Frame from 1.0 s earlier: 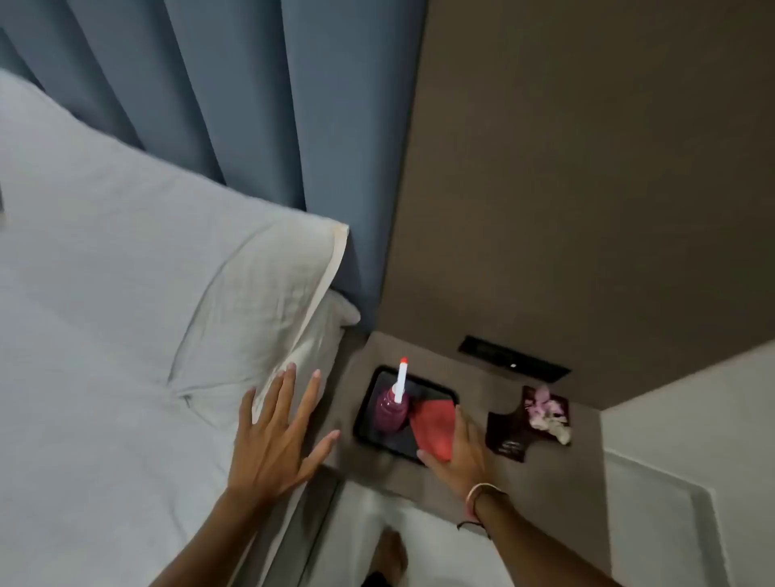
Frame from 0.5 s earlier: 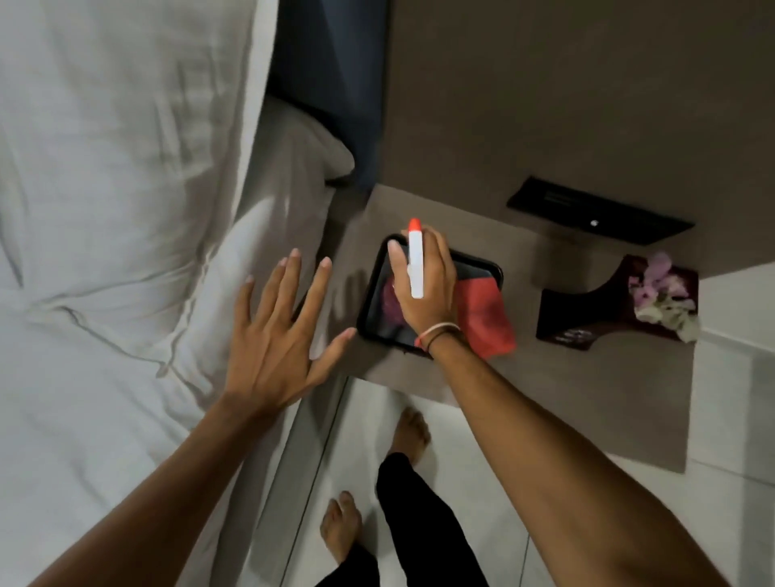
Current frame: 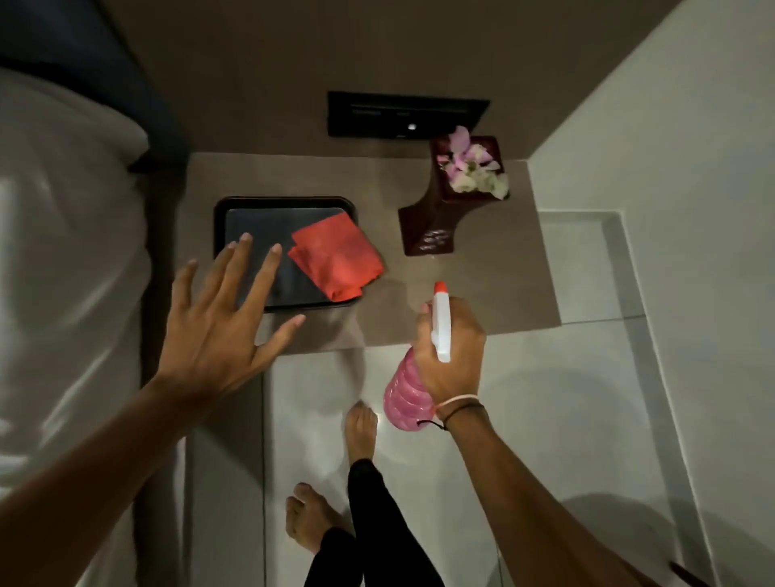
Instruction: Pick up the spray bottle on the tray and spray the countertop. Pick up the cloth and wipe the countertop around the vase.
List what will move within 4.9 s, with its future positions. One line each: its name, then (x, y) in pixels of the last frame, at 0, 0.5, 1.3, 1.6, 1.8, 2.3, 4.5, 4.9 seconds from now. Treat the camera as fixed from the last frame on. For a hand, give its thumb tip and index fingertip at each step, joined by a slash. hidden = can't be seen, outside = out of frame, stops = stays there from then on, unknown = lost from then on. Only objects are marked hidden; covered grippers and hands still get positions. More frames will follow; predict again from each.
pink spray bottle with white nozzle: (414, 381) (429, 392) (246, 244) (245, 245) (258, 253) stops
red cloth: (335, 255) (335, 255) (335, 255) (335, 255) (335, 255) (334, 248) (508, 248) (478, 195)
dark red vase with flowers: (446, 203) (446, 203) (446, 203) (446, 203) (446, 203) (446, 203) (444, 182) (434, 196)
left hand: (293, 315)/(264, 250) (303, 318)/(276, 254) (155, 298)/(100, 233) (176, 302)/(121, 242) (250, 322)/(223, 293) (325, 251)/(305, 256) (501, 134)/(493, 110) (484, 145)/(486, 125)
right hand: (428, 304)/(428, 312) (435, 311)/(442, 323) (184, 172)/(223, 171) (177, 189)/(219, 171) (256, 245)/(294, 191) (365, 251)/(366, 249) (503, 251)/(504, 246) (480, 216)/(507, 189)

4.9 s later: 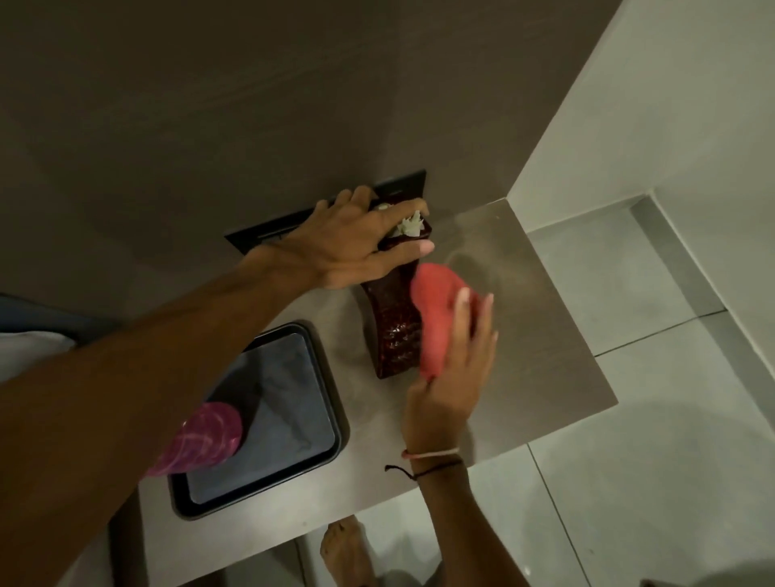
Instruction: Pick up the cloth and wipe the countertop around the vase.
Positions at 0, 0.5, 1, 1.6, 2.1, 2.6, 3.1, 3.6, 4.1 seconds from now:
red cloth: (437, 312) (404, 375) (409, 332) (460, 389) (392, 429) (457, 310) (452, 361) (438, 400) (401, 461)
dark red vase with flowers: (395, 299) (394, 289) (396, 275) (397, 297) (401, 303) (402, 309) (404, 326) (406, 323) (414, 325)
left hand: (423, 248)/(424, 209) (423, 244)/(425, 208) (425, 249)/(426, 210) (427, 255)/(429, 211) (430, 260)/(434, 209) (430, 260)/(432, 209) (439, 288)/(435, 229) (440, 276)/(432, 220) (450, 294)/(440, 228)
right hand: (448, 339)/(473, 296) (395, 410)/(385, 360) (384, 363)/(395, 312) (449, 425)/(467, 364) (361, 446)/(364, 387) (454, 299)/(445, 282) (437, 355)/(437, 324) (418, 391)/(429, 372) (407, 425)/(394, 423)

